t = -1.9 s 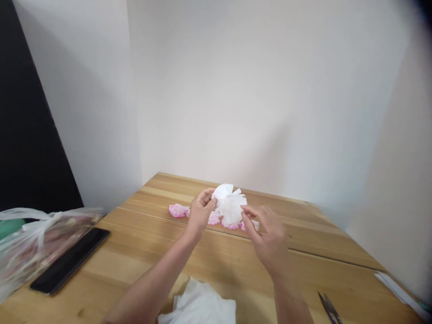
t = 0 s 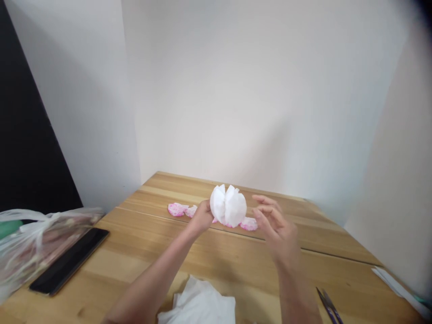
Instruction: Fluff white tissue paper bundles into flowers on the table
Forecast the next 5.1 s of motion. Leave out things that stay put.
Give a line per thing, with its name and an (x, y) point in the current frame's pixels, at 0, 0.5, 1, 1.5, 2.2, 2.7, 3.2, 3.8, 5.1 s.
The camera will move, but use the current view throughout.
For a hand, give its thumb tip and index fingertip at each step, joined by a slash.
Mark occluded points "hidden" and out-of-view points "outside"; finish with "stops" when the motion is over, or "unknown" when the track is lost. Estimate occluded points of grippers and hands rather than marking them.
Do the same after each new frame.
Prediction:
white tissue paper flower: (227, 205) (227, 205) (224, 202) (219, 197) (218, 196) (226, 204) (223, 202) (223, 203) (228, 205)
left hand: (220, 215)/(228, 215) (223, 212)/(226, 216) (222, 207)/(224, 206) (223, 204)/(224, 196) (222, 208)/(218, 214) (229, 213)/(231, 220) (224, 206)/(230, 215) (226, 212)/(228, 218) (231, 210)/(232, 219)
right hand: (255, 211)/(252, 214) (240, 212)/(239, 207) (257, 216)/(254, 219) (268, 220)/(262, 220) (274, 224)/(267, 224) (251, 217)/(245, 210) (238, 214)/(236, 205) (253, 213)/(250, 208) (250, 210)/(247, 209)

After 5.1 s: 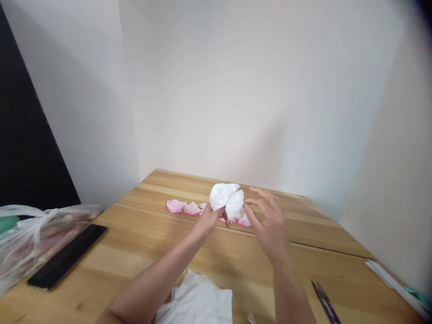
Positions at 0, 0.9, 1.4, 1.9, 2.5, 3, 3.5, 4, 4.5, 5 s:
white tissue paper flower: (227, 200) (231, 198) (240, 207) (242, 199) (242, 200) (240, 201) (231, 195) (233, 201) (224, 187) (231, 194)
left hand: (229, 205)/(231, 213) (229, 202)/(224, 215) (236, 214)/(224, 226) (240, 210)/(237, 221) (239, 212)/(246, 221) (229, 212)/(228, 221) (230, 207)/(226, 216) (232, 217)/(224, 223) (226, 199)/(229, 202) (231, 204)/(232, 214)
right hand: (248, 204)/(245, 203) (231, 214)/(227, 222) (230, 217)/(228, 205) (237, 201)/(223, 207) (240, 201)/(227, 208) (235, 199)/(226, 194) (235, 208)/(227, 210) (236, 205)/(234, 199) (253, 194)/(247, 195) (229, 206)/(228, 207)

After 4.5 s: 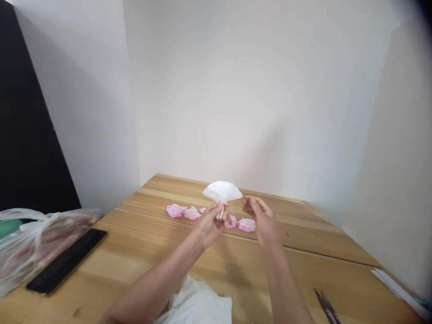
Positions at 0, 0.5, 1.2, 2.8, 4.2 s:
white tissue paper flower: (222, 192) (229, 199) (230, 199) (235, 207) (250, 258)
left hand: (224, 203)/(228, 206) (229, 208)/(230, 219) (228, 209)/(227, 220) (230, 218)/(220, 228) (207, 259)/(197, 269)
right hand: (250, 198)/(246, 199) (227, 210)/(227, 212) (223, 211)/(220, 209) (233, 220)/(218, 214) (241, 257)/(236, 252)

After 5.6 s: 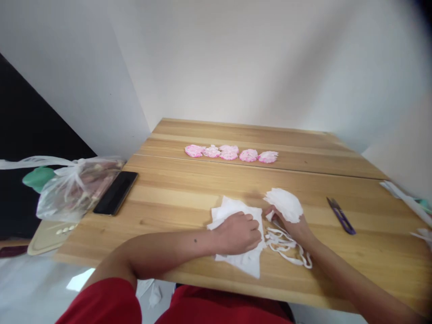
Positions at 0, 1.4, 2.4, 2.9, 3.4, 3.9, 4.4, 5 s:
white tissue paper flower: (284, 203) hidden (275, 210) (275, 207) (307, 159) (287, 153) (286, 145) (285, 152)
left hand: (260, 242)/(251, 239) (258, 234)/(253, 237) (261, 246)/(256, 242) (262, 243)/(255, 240) (268, 162)/(266, 167) (284, 163)/(272, 171) (281, 157)/(276, 162) (276, 167)/(273, 166)

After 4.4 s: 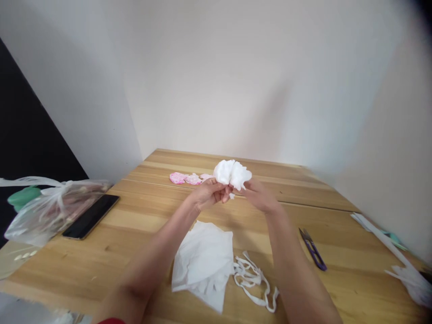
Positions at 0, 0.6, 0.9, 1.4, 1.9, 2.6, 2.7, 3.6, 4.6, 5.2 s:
white tissue paper flower: (232, 174) (231, 179) (235, 177) (235, 167) (227, 181) (238, 179) (235, 177) (227, 180) (226, 186) (228, 186)
left hand: (228, 183)/(228, 187) (225, 191)/(227, 190) (226, 186)/(224, 194) (230, 177)/(229, 187) (222, 194)/(223, 196) (233, 190)/(227, 199) (231, 185)/(227, 194) (226, 183)/(226, 177) (225, 188)/(227, 186) (225, 191)/(227, 199)
right hand: (232, 187)/(230, 194) (227, 187)/(227, 191) (231, 182)/(229, 184) (231, 177)/(230, 178) (226, 193)/(224, 197) (229, 186)/(225, 190) (229, 184)/(226, 191) (227, 188)/(224, 181) (235, 191)/(230, 179) (238, 190)/(232, 191)

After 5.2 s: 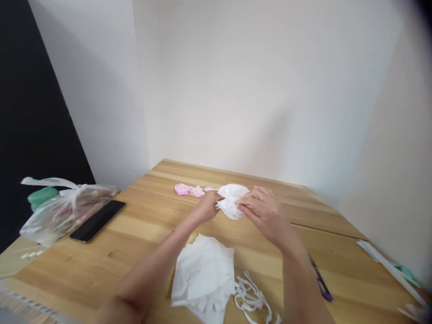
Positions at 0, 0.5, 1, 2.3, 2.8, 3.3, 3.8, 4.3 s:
white tissue paper flower: (232, 201) (233, 205) (232, 201) (233, 204) (233, 206) (234, 204) (239, 204) (225, 194)
left hand: (229, 205)/(231, 214) (229, 208)/(235, 210) (226, 205)/(230, 209) (230, 208)/(230, 215) (226, 210)/(231, 212) (228, 206)/(229, 206) (233, 203)/(233, 206) (225, 198)/(227, 194)
right hand: (242, 205)/(236, 205) (235, 205)/(231, 199) (244, 206)/(236, 206) (239, 203)/(236, 202) (230, 207)/(228, 204) (236, 200)/(234, 204) (243, 197)/(241, 202) (253, 197)/(249, 194)

